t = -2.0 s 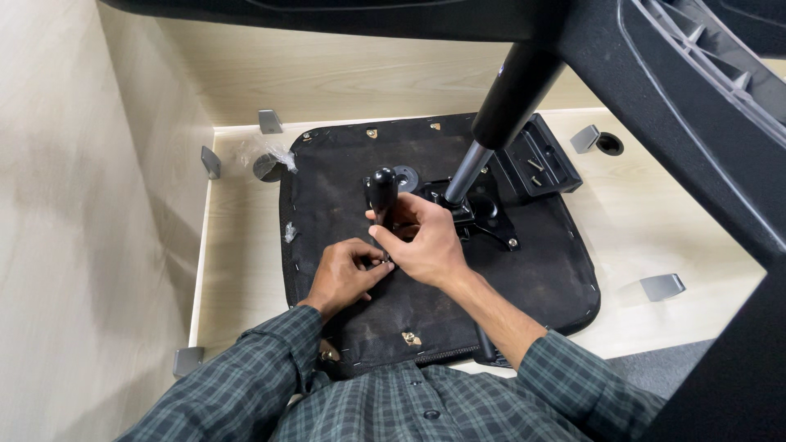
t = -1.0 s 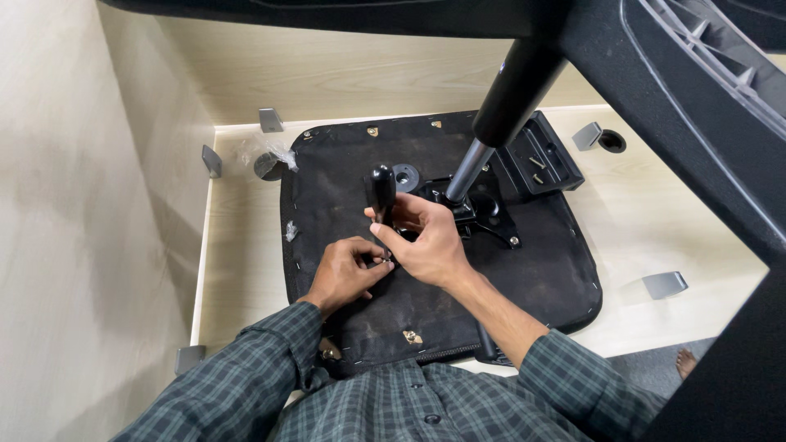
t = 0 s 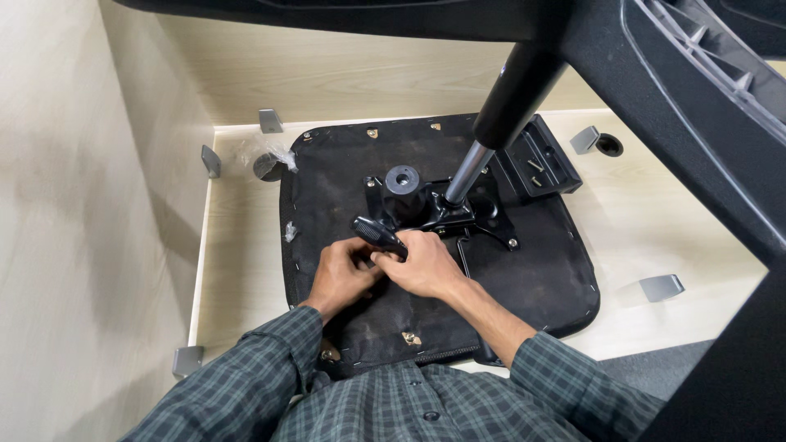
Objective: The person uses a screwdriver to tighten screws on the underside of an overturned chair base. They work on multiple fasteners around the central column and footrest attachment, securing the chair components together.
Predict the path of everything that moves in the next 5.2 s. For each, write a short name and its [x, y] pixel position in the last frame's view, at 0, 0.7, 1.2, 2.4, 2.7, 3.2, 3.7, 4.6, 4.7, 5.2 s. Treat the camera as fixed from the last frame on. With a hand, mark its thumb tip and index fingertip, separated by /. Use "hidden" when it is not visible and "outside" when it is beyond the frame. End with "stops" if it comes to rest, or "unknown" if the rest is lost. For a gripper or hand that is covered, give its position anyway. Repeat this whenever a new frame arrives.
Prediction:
black-handled screwdriver: [389, 242] [424, 204] [408, 205] [403, 208] [399, 208] [395, 205] [395, 206] [381, 207] [382, 209] [395, 205]
left hand: [385, 263]/[382, 254] [381, 268]/[378, 230] [386, 266]/[377, 234] [385, 267]/[379, 238] [385, 268]/[386, 243] [381, 269]/[383, 243] [382, 271]/[381, 243] [388, 267]/[381, 250] [387, 266]/[382, 250] [378, 266]/[378, 239]
right hand: [378, 258]/[398, 263] [398, 199]/[407, 222] [383, 225]/[391, 222] [382, 226]/[394, 211] [382, 225]/[383, 210] [385, 228]/[389, 218] [378, 231]/[388, 216] [370, 229]/[378, 219] [369, 233]/[380, 223] [376, 224]/[385, 216]

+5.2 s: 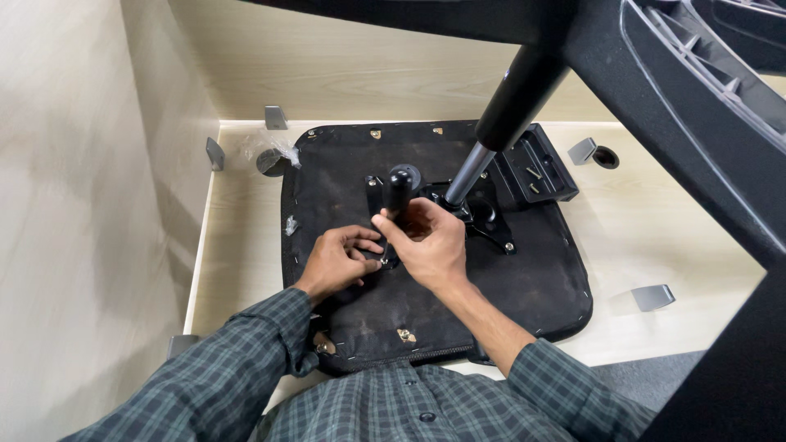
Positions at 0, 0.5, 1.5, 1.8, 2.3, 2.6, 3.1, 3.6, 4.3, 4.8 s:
black-handled screwdriver: [398, 203] [414, 208] [354, 288] [342, 308] [334, 313] [320, 319] [320, 333] [303, 322] [309, 318] [323, 315]
left hand: [378, 263]/[378, 237] [333, 236]/[334, 220] [318, 351]/[321, 339] [319, 357]/[319, 344] [322, 363]/[318, 354] [321, 367]/[314, 360] [320, 366]/[310, 354] [317, 366]/[310, 351] [315, 370]/[328, 333] [318, 369]/[317, 350]
right hand: [378, 220]/[387, 213] [396, 215]/[400, 207] [337, 307]/[335, 299] [324, 329]/[323, 320] [306, 343]/[322, 311] [304, 349]/[307, 324] [296, 365]/[305, 330] [287, 354]/[298, 318] [286, 351]/[290, 330] [311, 349]/[291, 332]

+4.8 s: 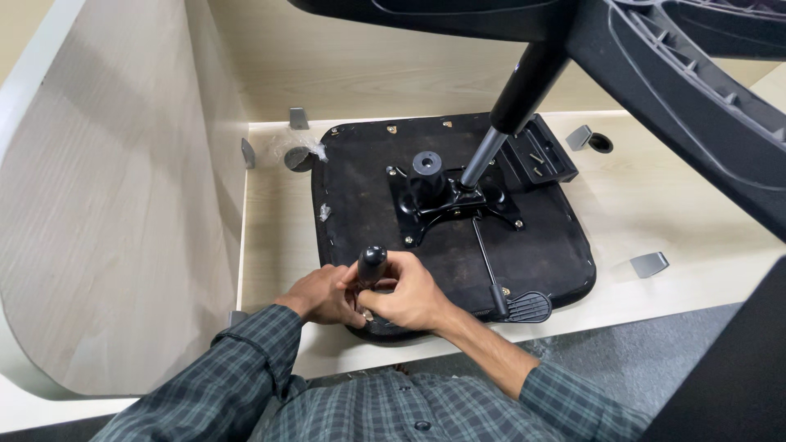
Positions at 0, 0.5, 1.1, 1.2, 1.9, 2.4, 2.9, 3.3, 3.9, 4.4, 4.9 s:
black-handled screwdriver: [371, 269] [357, 264] [347, 266] [349, 267] [353, 271] [359, 268] [347, 248] [377, 256] [373, 275] stops
left hand: [359, 325]/[355, 311] [363, 324]/[359, 312] [368, 324]/[369, 303] [365, 325]/[363, 308] [361, 318]/[358, 299] [364, 317]/[374, 281] [364, 317]/[358, 303] [364, 313]/[353, 306] [361, 321]/[351, 314] stops
right hand: [363, 297]/[344, 284] [360, 296]/[351, 276] [348, 296]/[346, 274] [348, 294]/[348, 270] [347, 304]/[339, 273] [334, 293]/[330, 267] [341, 276]/[345, 255] [364, 276]/[383, 276] [372, 306]/[380, 297] stops

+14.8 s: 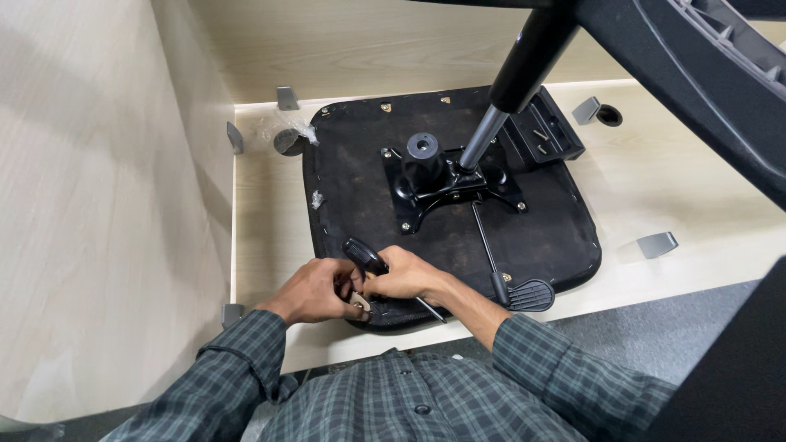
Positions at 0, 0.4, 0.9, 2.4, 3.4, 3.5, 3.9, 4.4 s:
black-handled screwdriver: [375, 264] [377, 230] [370, 241] [338, 283] [333, 275] [340, 270] stops
left hand: [360, 318]/[346, 301] [358, 318]/[355, 302] [361, 315]/[354, 308] [364, 319]/[361, 302] [362, 318]/[365, 292] [361, 317]/[362, 294] [361, 314]/[361, 298] [365, 312]/[367, 289]
right hand: [368, 290]/[374, 290] [363, 211]/[367, 240] [341, 248]/[363, 266] [336, 314]/[327, 298] [343, 306]/[337, 277] [341, 297]/[332, 279] [337, 302]/[326, 286] [334, 305]/[332, 280]

